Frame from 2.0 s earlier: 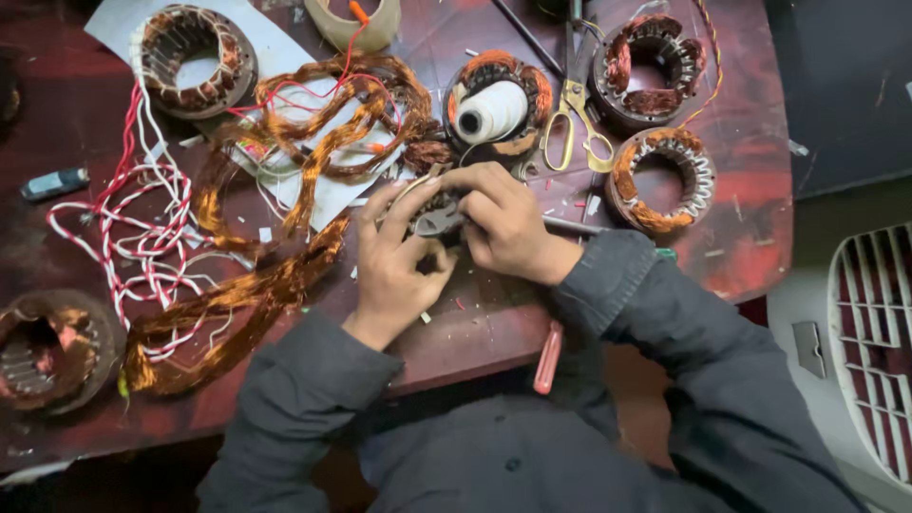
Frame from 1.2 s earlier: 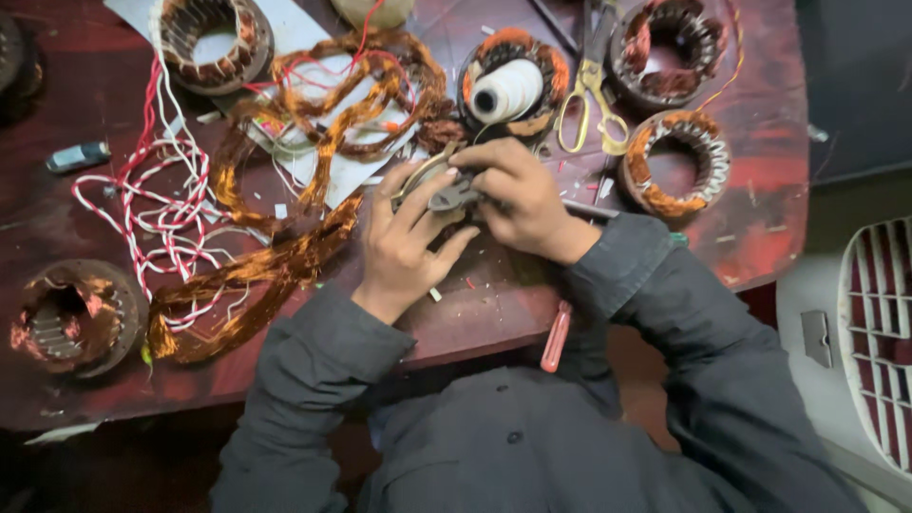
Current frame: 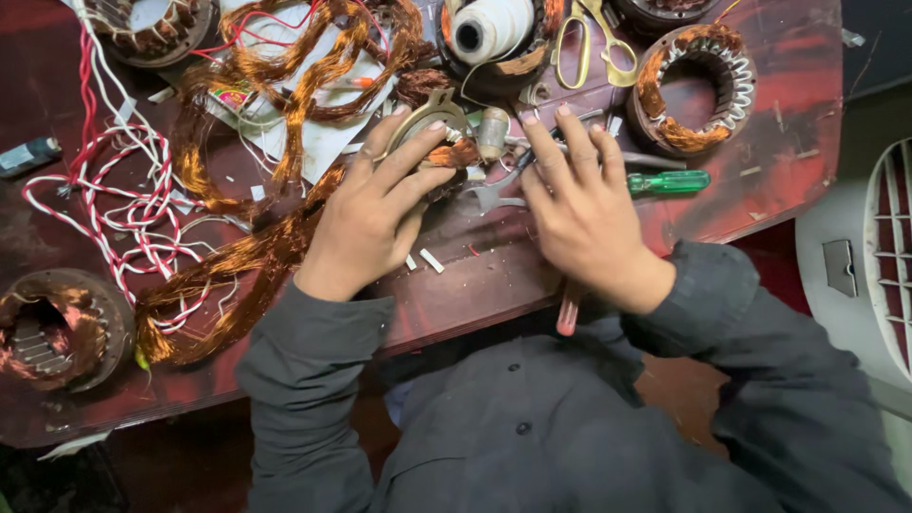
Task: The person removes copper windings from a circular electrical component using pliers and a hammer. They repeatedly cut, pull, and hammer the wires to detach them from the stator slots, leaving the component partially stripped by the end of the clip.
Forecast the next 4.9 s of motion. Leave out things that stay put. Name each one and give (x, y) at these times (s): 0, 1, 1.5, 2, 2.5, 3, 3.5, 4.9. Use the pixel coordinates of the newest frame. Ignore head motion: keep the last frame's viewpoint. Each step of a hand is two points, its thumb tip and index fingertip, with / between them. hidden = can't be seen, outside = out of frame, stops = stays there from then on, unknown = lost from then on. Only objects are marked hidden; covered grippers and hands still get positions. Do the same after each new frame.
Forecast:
brass-framed stator with copper windings: (432, 148) (436, 154) (432, 147) (428, 153) (428, 165) (429, 172) (427, 182) (416, 168)
cutting pliers with teal grip: (520, 197) (520, 197) (520, 197) (485, 279) (464, 262) (470, 260) (478, 257) (446, 197)
left hand: (418, 206)/(446, 170) (426, 199)/(434, 186) (434, 206)/(434, 184) (418, 201)/(416, 196) (418, 218)/(404, 221) (419, 217)/(410, 228) (423, 224)/(415, 235) (426, 207)/(406, 212)
right hand: (539, 194)/(538, 168) (528, 163)/(504, 103) (552, 189)/(522, 128) (499, 325)/(483, 312) (481, 314)/(446, 296) (489, 311)/(456, 292) (478, 268)/(474, 293) (448, 230)/(458, 190)

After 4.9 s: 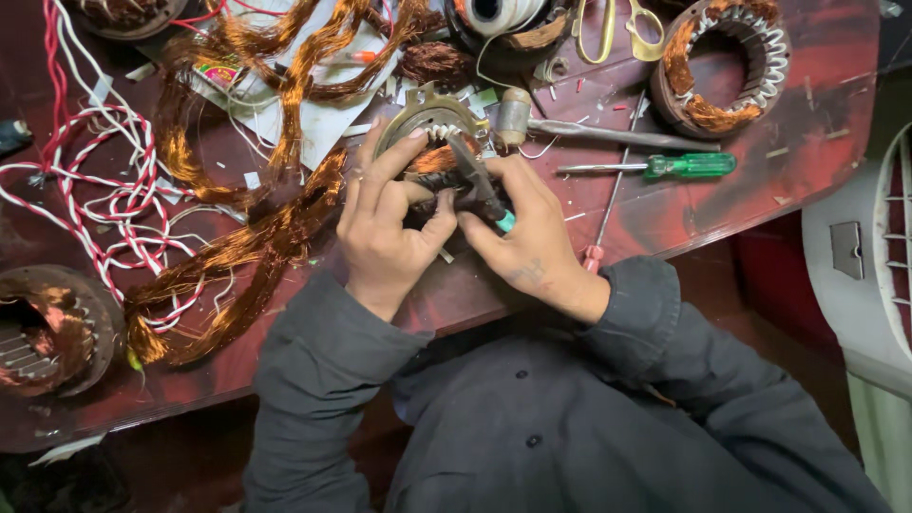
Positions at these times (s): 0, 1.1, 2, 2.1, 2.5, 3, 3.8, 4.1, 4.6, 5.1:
cutting pliers with teal grip: (482, 188) (480, 156) (523, 189) (521, 220) (499, 262) (506, 263) (501, 244) stops
left hand: (442, 189)/(421, 197) (438, 197)/(432, 186) (442, 205)/(428, 187) (429, 202)/(426, 189) (427, 196)/(422, 195) (435, 198)/(428, 204) (433, 203)/(429, 202) (442, 194)/(428, 198) (435, 202)/(438, 194) (432, 202)/(426, 215)
right hand: (466, 214)/(477, 170) (451, 190)/(479, 147) (524, 236)/(548, 206) (532, 270)/(534, 251) (538, 316)/(502, 295) (543, 318)/(494, 289) (528, 301)/(487, 271) (524, 302)/(490, 275) (503, 258)/(493, 281) (494, 269)/(509, 293)

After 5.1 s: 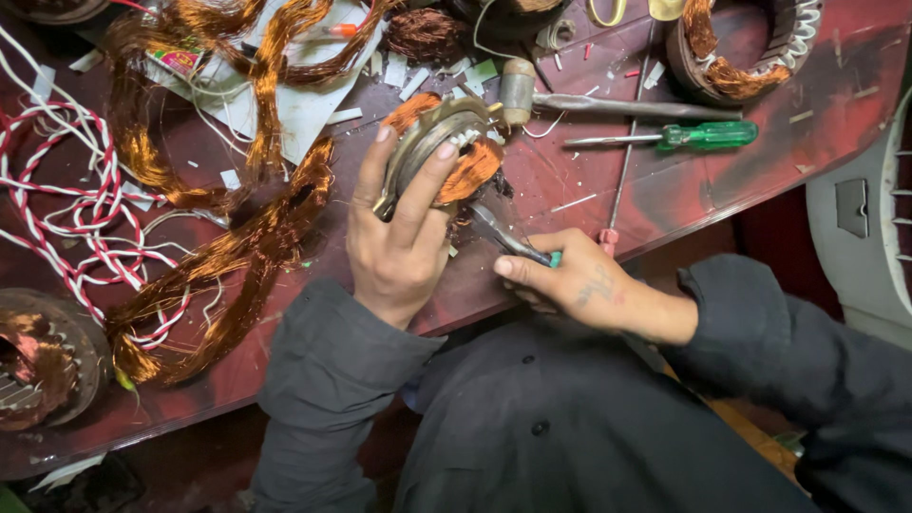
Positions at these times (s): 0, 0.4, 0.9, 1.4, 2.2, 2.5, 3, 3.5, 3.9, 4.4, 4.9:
cutting pliers with teal grip: (513, 245) (507, 257) (508, 258) (504, 257) (520, 249) (519, 247) (516, 244) (541, 284) (516, 102) (463, 92) (463, 95)
left hand: (433, 201)/(427, 217) (437, 201)/(427, 223) (430, 200)/(428, 216) (438, 201)/(429, 216) (442, 206)/(451, 196) (440, 208)/(438, 218) (429, 204)/(438, 199) (439, 197)/(426, 215) (454, 193)/(438, 202) (459, 196)/(439, 184) (453, 191)/(438, 178)
right hand: (500, 265)/(517, 288) (497, 281)/(498, 298) (511, 298)/(509, 283) (533, 320)/(483, 295) (517, 271)/(518, 267) (504, 263)/(510, 289) (497, 274)/(524, 288) (536, 320)/(525, 298) (473, 147)/(502, 88) (450, 145)/(460, 70) (454, 131)/(461, 68)

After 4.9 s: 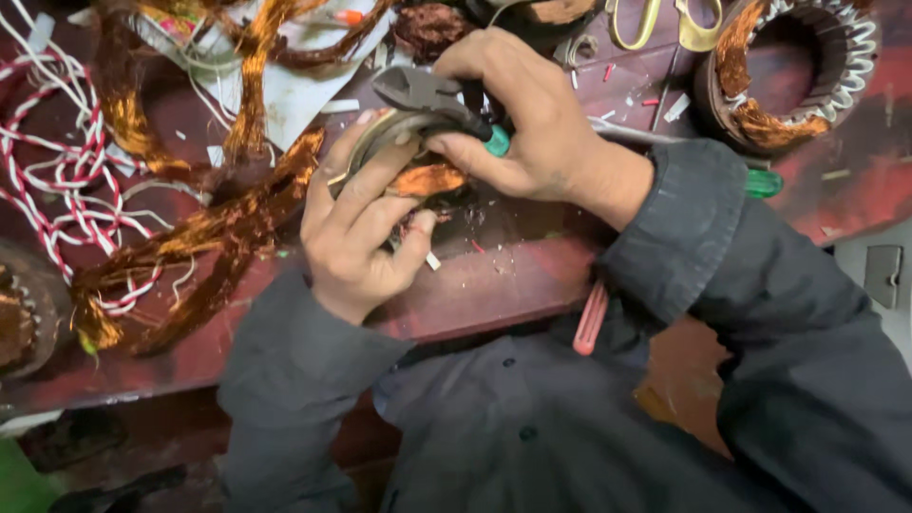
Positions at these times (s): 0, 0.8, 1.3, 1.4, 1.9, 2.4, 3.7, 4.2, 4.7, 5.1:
brass-framed stator with copper windings: (406, 168) (402, 185) (406, 178) (407, 176) (404, 171) (412, 158) (406, 202) (362, 202) (381, 213) (391, 211)
cutting pliers with teal grip: (449, 108) (451, 126) (447, 117) (452, 113) (440, 101) (696, 291) (514, 331) (474, 318) (473, 297) (480, 285)
left hand: (426, 208)/(412, 192) (446, 244)/(420, 210) (446, 243)/(420, 210) (420, 230)/(421, 206) (444, 243)/(414, 203) (415, 222)/(399, 200) (396, 272)/(370, 269) (384, 260)/(354, 271) (376, 278)/(368, 278) (385, 282)/(368, 288)
right hand: (435, 144)/(448, 79) (442, 147)/(438, 87) (449, 139)/(440, 83) (450, 138)/(444, 80) (450, 131)/(445, 79) (635, 354)/(649, 343) (513, 366)/(491, 308) (477, 353)/(451, 275) (483, 317)/(467, 285) (454, 298)/(465, 272)

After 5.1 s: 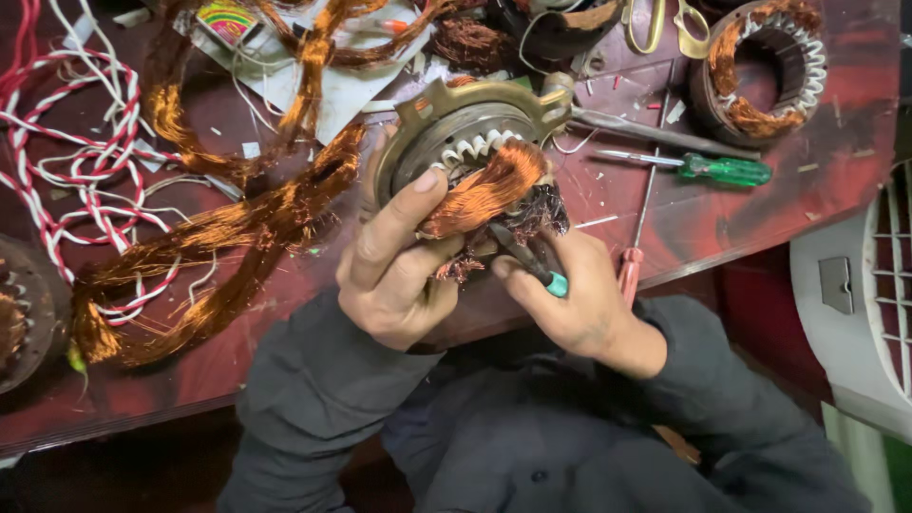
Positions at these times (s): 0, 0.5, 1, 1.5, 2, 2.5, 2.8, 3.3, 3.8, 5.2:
brass-framed stator with copper windings: (467, 165) (441, 137) (422, 134) (396, 129) (395, 104) (416, 110) (452, 124) (457, 147) (454, 151) (458, 160)
cutting pliers with teal grip: (524, 256) (513, 218) (505, 214) (487, 202) (483, 187) (524, 178) (565, 98) (517, 132) (512, 140) (502, 285)
left hand: (451, 243)/(446, 239) (432, 222)/(434, 211) (456, 206)/(422, 202) (454, 201)/(405, 200) (442, 184)/(399, 181) (425, 172)/(382, 153) (468, 190)/(438, 172) (471, 175)/(427, 152) (448, 174)/(409, 143) (463, 224)/(463, 148)
right hand: (500, 270)/(508, 246) (497, 223)/(489, 206) (488, 229)/(473, 191) (487, 208)/(457, 187) (484, 213)/(475, 190) (513, 207)/(494, 174) (539, 146)/(528, 96) (501, 176)/(513, 116) (504, 178)/(514, 124) (505, 341)/(470, 310)

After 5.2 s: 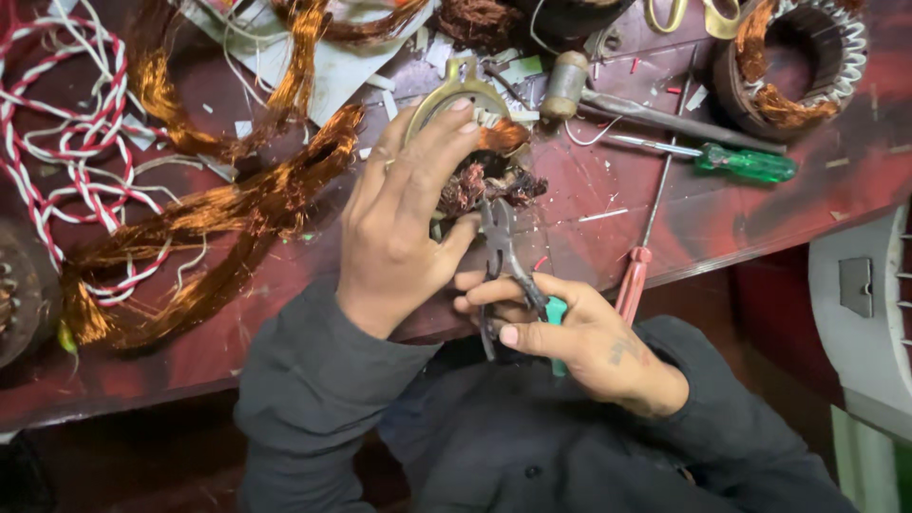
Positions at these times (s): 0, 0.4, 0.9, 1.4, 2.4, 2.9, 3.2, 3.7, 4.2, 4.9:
brass-framed stator with copper windings: (465, 140) (473, 140) (462, 135) (465, 144) (485, 132) (491, 134) (485, 139) (480, 137) (478, 133) (485, 130)
cutting pliers with teal grip: (507, 278) (498, 272) (534, 278) (612, 41) (566, 52) stops
left hand: (468, 210)/(470, 127) (451, 210)/(490, 136) (481, 210)/(453, 118) (498, 206)/(451, 113) (470, 174)/(460, 117) (503, 186)/(502, 128) (484, 180)/(490, 136) (457, 174)/(461, 126) (465, 172)/(469, 116) (496, 182)/(475, 127)
right hand: (507, 339)/(471, 302) (499, 311)/(465, 286) (536, 323)/(527, 311) (611, 76)/(608, 43) (525, 231)/(529, 102) (501, 199)/(521, 70) (544, 198)/(512, 88) (533, 247)/(534, 118) (515, 225)/(507, 194) (525, 250)/(538, 96)

